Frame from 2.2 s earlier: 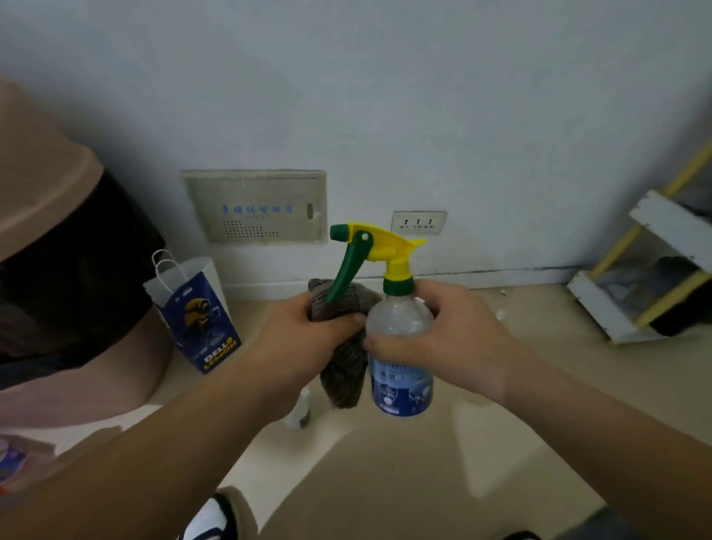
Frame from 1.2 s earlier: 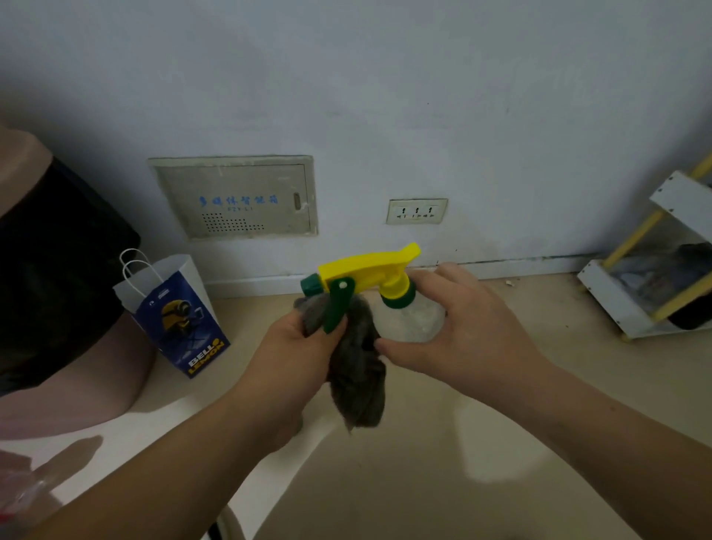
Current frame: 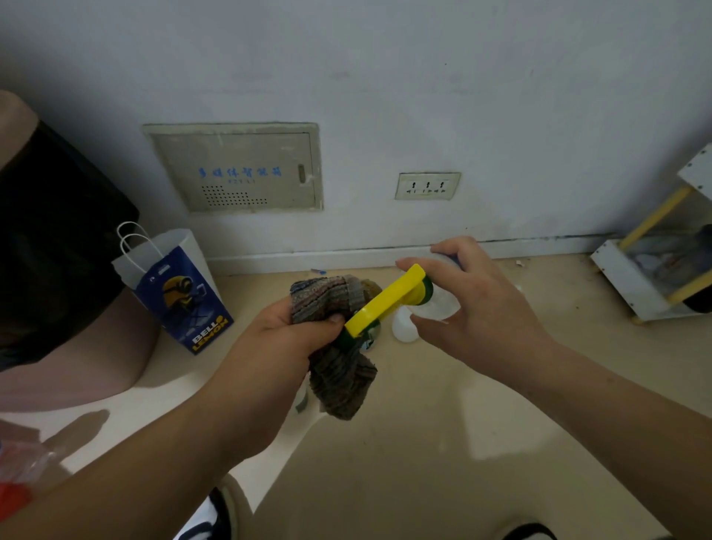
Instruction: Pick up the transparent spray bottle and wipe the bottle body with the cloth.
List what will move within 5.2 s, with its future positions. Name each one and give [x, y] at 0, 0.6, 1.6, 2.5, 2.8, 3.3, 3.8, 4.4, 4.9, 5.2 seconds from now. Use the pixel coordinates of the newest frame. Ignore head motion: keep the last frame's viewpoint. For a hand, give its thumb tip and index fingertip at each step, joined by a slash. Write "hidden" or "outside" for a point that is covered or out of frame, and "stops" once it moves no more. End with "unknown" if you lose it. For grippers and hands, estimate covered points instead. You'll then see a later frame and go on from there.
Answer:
transparent spray bottle with yellow and green trigger: [429, 296] [411, 332] [413, 360] [421, 336] [413, 338] [414, 350] [409, 361] [410, 366] [431, 412] [409, 368]
gray-brown striped cloth: [336, 347] [393, 281] [368, 286] [334, 326] [334, 339] [338, 333] [319, 271] [329, 254] [372, 342] [358, 349]
left hand: [337, 323]/[363, 302] [377, 304]/[377, 287] [359, 250]/[352, 298] [336, 263]/[371, 270] [340, 263]/[379, 279] [356, 270]/[375, 287] [365, 274]/[372, 292] [335, 236]/[341, 245] [393, 333]/[395, 269] [377, 284]/[371, 288]
right hand: [419, 321]/[401, 264] [394, 367]/[384, 313] [379, 390]/[390, 353] [388, 355]/[403, 329] [381, 369]/[395, 332] [386, 380]/[390, 343] [383, 394]/[383, 350] [380, 396]/[381, 358] [387, 392]/[407, 371] [382, 396]/[404, 360]

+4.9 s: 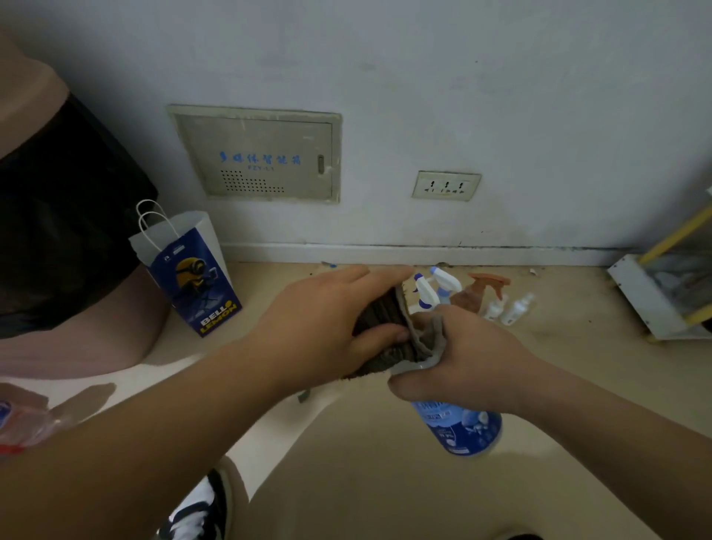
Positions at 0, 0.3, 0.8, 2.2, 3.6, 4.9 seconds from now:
transparent spray bottle with yellow and green trigger: [439, 410] [420, 364] [427, 352] [408, 329] [431, 329] [423, 309]
gray-brown striped cloth: [385, 334] [370, 340] [373, 338] [322, 318] [422, 259] [365, 340]
left hand: [407, 326]/[413, 262] [394, 275]/[387, 279] [389, 268]/[369, 296] [367, 241]/[375, 249] [395, 324]/[431, 295] [342, 305]/[365, 309]
right hand: [396, 385]/[417, 367] [391, 389]/[415, 356] [392, 380]/[398, 339] [399, 387]/[396, 319] [390, 349]/[405, 287] [407, 349]/[428, 308]

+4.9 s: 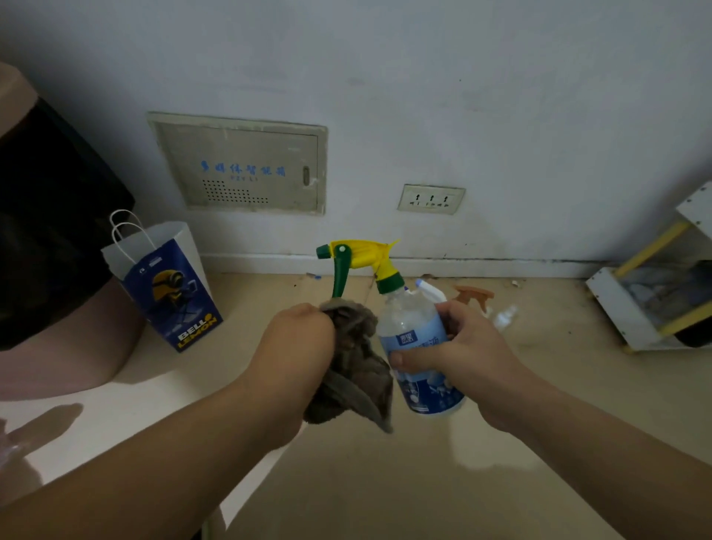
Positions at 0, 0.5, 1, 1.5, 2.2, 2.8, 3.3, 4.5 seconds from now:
transparent spray bottle with yellow and green trigger: [409, 328] [417, 335] [419, 330] [418, 324] [435, 341] [436, 355] [434, 362] [413, 341]
gray-brown striped cloth: [350, 362] [268, 289] [389, 294] [396, 293] [343, 357] [284, 307] [301, 344] [395, 309]
left hand: [326, 326]/[350, 329] [284, 206]/[258, 205] [417, 334]/[422, 289] [401, 313]/[411, 274] [359, 313]/[347, 309] [262, 270]/[260, 223] [308, 265]/[292, 270] [394, 333]/[402, 295]
right hand: [394, 370]/[415, 327] [402, 373]/[415, 323] [379, 347]/[379, 316] [382, 354]/[382, 315] [415, 379]/[420, 309] [428, 388]/[419, 321] [434, 404]/[406, 335] [386, 363]/[391, 314]

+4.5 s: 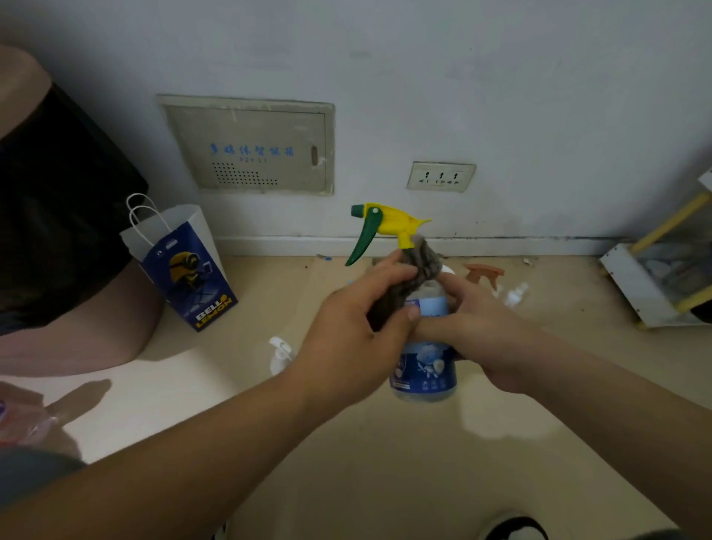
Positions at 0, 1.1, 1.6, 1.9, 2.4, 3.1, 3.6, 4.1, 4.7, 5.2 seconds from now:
transparent spray bottle with yellow and green trigger: [423, 312] [408, 310] [409, 292] [417, 295] [391, 280] [390, 305] [406, 285] [398, 288] [402, 289] [390, 282]
gray-brown striped cloth: [405, 281] [390, 272] [371, 288] [386, 255] [354, 295] [356, 260] [368, 265] [355, 305] [361, 282] [350, 238]
left hand: [404, 303]/[411, 267] [373, 288]/[403, 261] [365, 294]/[384, 261] [368, 289]/[389, 248] [341, 288]/[364, 252] [347, 292]/[365, 253] [360, 297]/[380, 253] [352, 281]/[375, 246] [355, 290]/[375, 247] [425, 346]/[395, 253]
right hand: [397, 333]/[401, 286] [379, 331]/[388, 296] [388, 333]/[399, 266] [393, 326]/[395, 273] [362, 316]/[382, 272] [359, 336]/[373, 286] [373, 319]/[389, 261] [381, 344]/[385, 255] [389, 348]/[387, 261] [372, 305]/[380, 269]

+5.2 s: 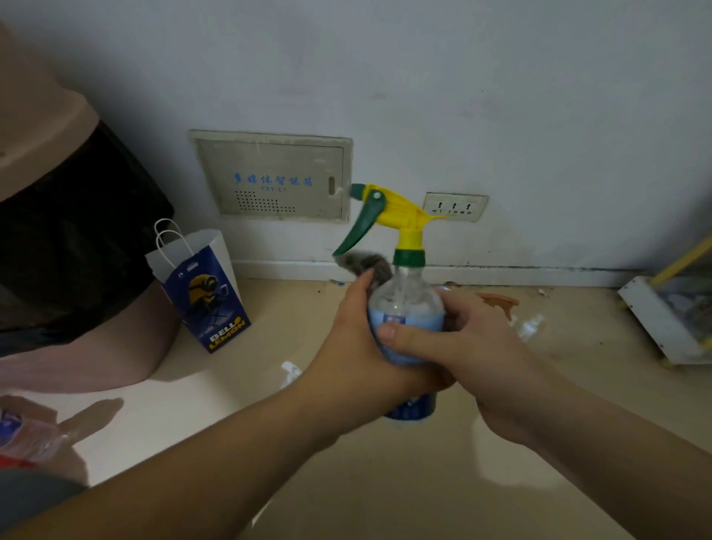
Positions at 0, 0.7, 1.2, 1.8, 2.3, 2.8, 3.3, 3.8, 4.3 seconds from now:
transparent spray bottle with yellow and green trigger: [406, 312] [417, 293] [438, 288] [441, 281] [404, 322] [395, 322] [407, 319] [401, 318] [385, 333]
gray-brown striped cloth: [367, 267] [368, 289] [389, 299] [387, 279] [376, 262] [358, 316] [374, 270] [392, 312] [362, 297]
left hand: [440, 377]/[411, 283] [423, 363]/[388, 240] [443, 379]/[407, 250] [429, 333]/[398, 235] [373, 260]/[388, 264] [375, 273]/[413, 286] [384, 269]/[413, 275] [424, 303]/[406, 292] [400, 278]/[396, 293]
right hand: [388, 334]/[396, 298] [408, 356]/[414, 269] [398, 336]/[453, 272] [411, 317]/[421, 275] [378, 357]/[392, 304] [373, 368]/[388, 307] [378, 360]/[394, 312] [384, 356]/[395, 309] [369, 365]/[386, 314]

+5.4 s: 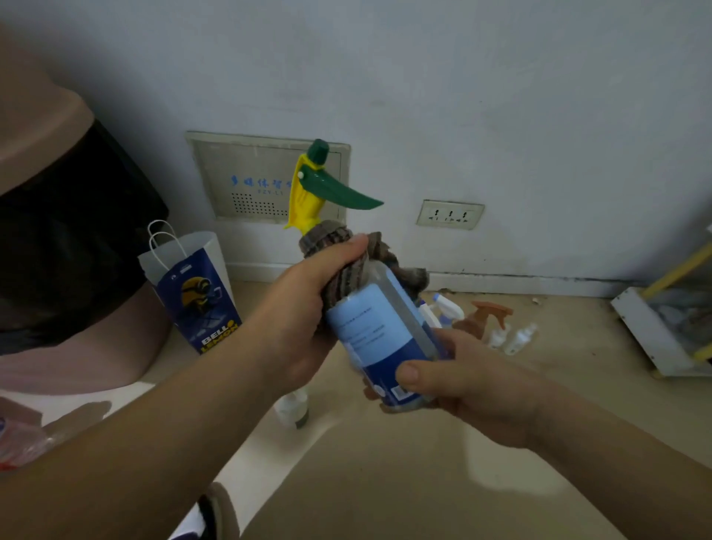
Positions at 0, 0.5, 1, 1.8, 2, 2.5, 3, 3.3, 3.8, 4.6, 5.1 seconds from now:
transparent spray bottle with yellow and green trigger: [362, 303] [366, 292] [359, 278] [371, 293] [366, 311] [373, 348] [388, 326] [406, 308] [407, 319] [413, 311] [435, 298]
gray-brown striped cloth: [354, 267] [327, 259] [338, 268] [365, 326] [335, 282] [358, 299] [357, 293] [389, 368] [352, 342] [351, 297] [400, 390]
left hand: [363, 244]/[385, 264] [363, 239]/[368, 256] [385, 269]/[379, 272] [417, 318]/[384, 289] [367, 256]/[366, 273] [379, 277]/[388, 291] [386, 255]/[391, 276] [399, 324]/[419, 342] [353, 320]/[368, 332] [369, 281]/[369, 290] [417, 377]/[418, 399]
right hand: [394, 384]/[372, 352] [361, 366]/[382, 316] [358, 347]/[374, 307] [377, 386]/[392, 321] [364, 383]/[388, 319] [375, 394]/[361, 368] [366, 382]/[400, 333] [391, 349]/[403, 317] [416, 379]/[389, 317] [421, 354]/[387, 326] [434, 353]/[418, 304]

